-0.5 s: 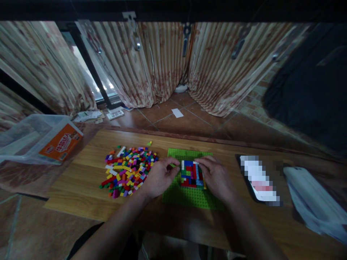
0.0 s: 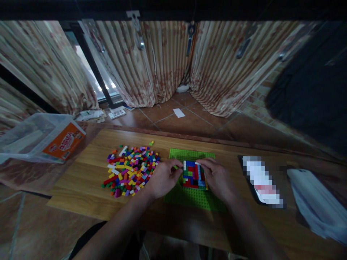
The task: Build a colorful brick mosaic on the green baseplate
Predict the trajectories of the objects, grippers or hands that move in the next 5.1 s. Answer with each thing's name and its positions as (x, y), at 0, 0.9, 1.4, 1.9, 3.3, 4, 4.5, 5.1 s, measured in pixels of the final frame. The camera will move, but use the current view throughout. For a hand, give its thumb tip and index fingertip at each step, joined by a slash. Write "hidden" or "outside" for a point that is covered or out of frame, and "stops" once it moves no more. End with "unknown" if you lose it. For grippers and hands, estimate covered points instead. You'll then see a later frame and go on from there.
yellow brick: hidden hidden hidden hidden (215, 165) (201, 169) stops
left hand: (181, 170)/(184, 170) (120, 150)/(125, 149) (113, 171)/(120, 168) (117, 169)/(120, 166) (187, 162)/(188, 164) (185, 167)/(187, 162) stops
right hand: (202, 164)/(194, 165) (209, 162)/(206, 160) unknown

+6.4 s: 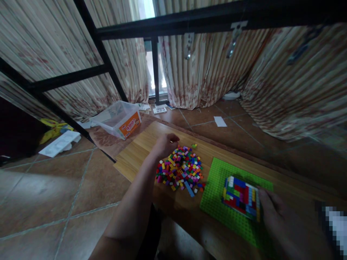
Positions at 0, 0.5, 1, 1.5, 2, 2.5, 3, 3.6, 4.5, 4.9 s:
orange brick: hidden hidden hidden (253, 192) (272, 196) (259, 192) stops
left hand: (177, 145)/(180, 142) (168, 152)/(169, 152) (199, 159)/(197, 157) (258, 198)/(255, 184) (230, 176)/(232, 172) (230, 181)/(233, 176) (231, 181)/(233, 177) (231, 181)/(234, 178) (198, 146)/(199, 146) (216, 153)/(219, 151)
right hand: (262, 190)/(254, 190) (259, 189)/(254, 190) (282, 189)/(272, 186) (252, 198)/(249, 187) (274, 200)/(269, 194) (260, 196)/(257, 187) (262, 189)/(258, 185) (258, 188)/(254, 185) (272, 188)/(262, 189) (287, 190)/(276, 188)

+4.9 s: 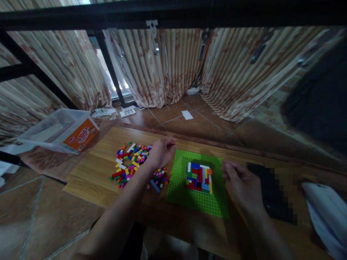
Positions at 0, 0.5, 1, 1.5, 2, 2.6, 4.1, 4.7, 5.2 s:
small lime green brick: hidden (197, 174) (197, 173) (199, 177) (196, 180) (191, 182) hidden hidden hidden
left hand: (174, 147)/(177, 144) (200, 170)/(199, 164) (200, 175)/(200, 167) (201, 177)/(202, 173) (198, 177)/(199, 175) (195, 178)/(196, 184) (147, 165)/(155, 165) (197, 186)/(195, 188) (192, 169)/(189, 175)
right hand: (225, 163)/(221, 164) (202, 179)/(202, 168) (198, 179)/(198, 174) (198, 181)/(197, 177) (197, 183)/(196, 179) (196, 187)/(192, 181) (196, 189)/(192, 185) (195, 192)/(191, 183) (217, 166)/(214, 167)

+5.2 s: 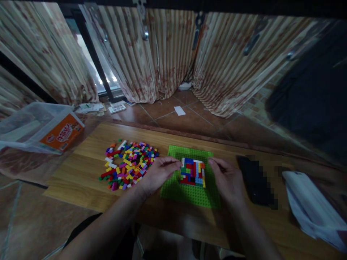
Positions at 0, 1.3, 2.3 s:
right hand: (210, 161)/(206, 161) (203, 161)/(202, 161) (215, 163)/(211, 164)

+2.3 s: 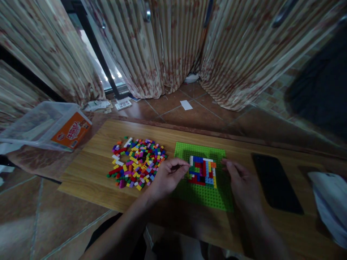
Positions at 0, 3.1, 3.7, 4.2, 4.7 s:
left hand: (191, 167)/(191, 170) (180, 155)/(178, 152) (70, 150)/(78, 151) (47, 157)/(57, 157) (55, 154)/(63, 154)

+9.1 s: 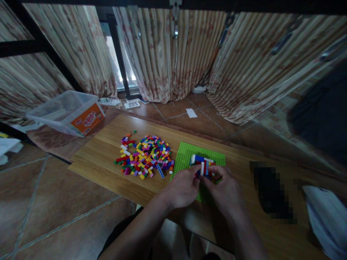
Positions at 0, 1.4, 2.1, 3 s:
right hand: (203, 176)/(206, 171) (203, 172)/(203, 162) (203, 174)/(205, 161) (203, 172)/(202, 164)

